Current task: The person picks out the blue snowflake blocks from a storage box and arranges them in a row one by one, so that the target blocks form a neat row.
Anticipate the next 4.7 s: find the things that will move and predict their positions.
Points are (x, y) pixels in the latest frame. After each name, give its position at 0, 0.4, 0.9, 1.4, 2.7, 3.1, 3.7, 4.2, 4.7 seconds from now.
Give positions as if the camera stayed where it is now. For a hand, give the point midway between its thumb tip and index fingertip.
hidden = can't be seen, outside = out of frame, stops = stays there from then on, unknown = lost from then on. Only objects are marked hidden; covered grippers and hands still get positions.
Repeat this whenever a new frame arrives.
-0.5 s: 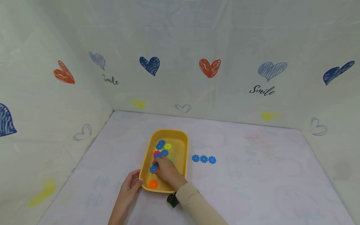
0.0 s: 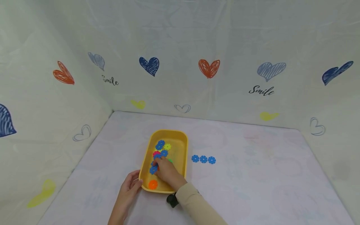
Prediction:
blue snowflake block: (155, 163) (154, 165) (155, 164) (160, 165) (206, 160) (215, 161) (221, 160) stops
right hand: (152, 172) (154, 172) (154, 170) (161, 167) (209, 162) (218, 163) (224, 163) stops

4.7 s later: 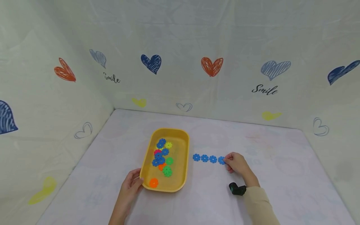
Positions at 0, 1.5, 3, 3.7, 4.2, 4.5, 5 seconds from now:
right hand: (225, 162) (223, 161) (224, 156) (195, 160) (172, 167) (162, 170) (157, 166)

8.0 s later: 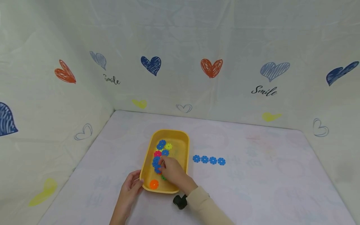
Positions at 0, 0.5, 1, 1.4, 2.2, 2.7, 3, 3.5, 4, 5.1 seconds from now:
blue snowflake block: (158, 169) (169, 164) (187, 162) (204, 160) (226, 162) (231, 164) stops
right hand: (157, 169) (169, 165) (188, 161) (205, 160) (228, 162) (235, 164) (233, 163) stops

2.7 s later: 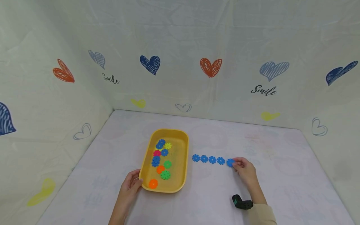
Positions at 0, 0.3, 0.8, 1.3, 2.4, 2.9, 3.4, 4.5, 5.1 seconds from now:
right hand: (234, 164) (233, 163) (232, 162) (232, 162) (231, 162) (226, 154) (210, 148) (162, 148) (152, 157)

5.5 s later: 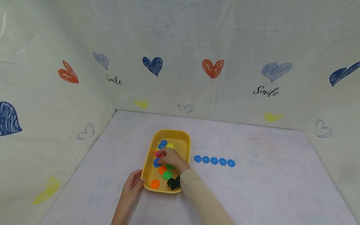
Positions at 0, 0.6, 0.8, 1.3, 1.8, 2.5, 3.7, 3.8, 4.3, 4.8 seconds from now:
blue snowflake block: (157, 163) (157, 164) (156, 164) (157, 164) (158, 163) (163, 154) (198, 150) (202, 152) (221, 160) (234, 163)
right hand: (154, 161) (154, 163) (154, 165) (154, 166) (156, 166) (163, 154) (198, 151) (203, 152) (222, 161) (237, 163)

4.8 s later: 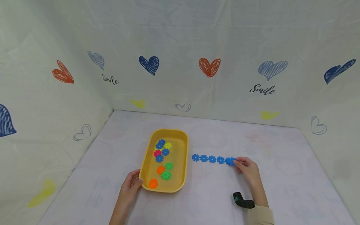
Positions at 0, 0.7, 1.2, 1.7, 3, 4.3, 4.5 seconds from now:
right hand: (235, 161) (241, 163) (241, 163) (240, 163) (239, 164) (221, 147) (208, 144)

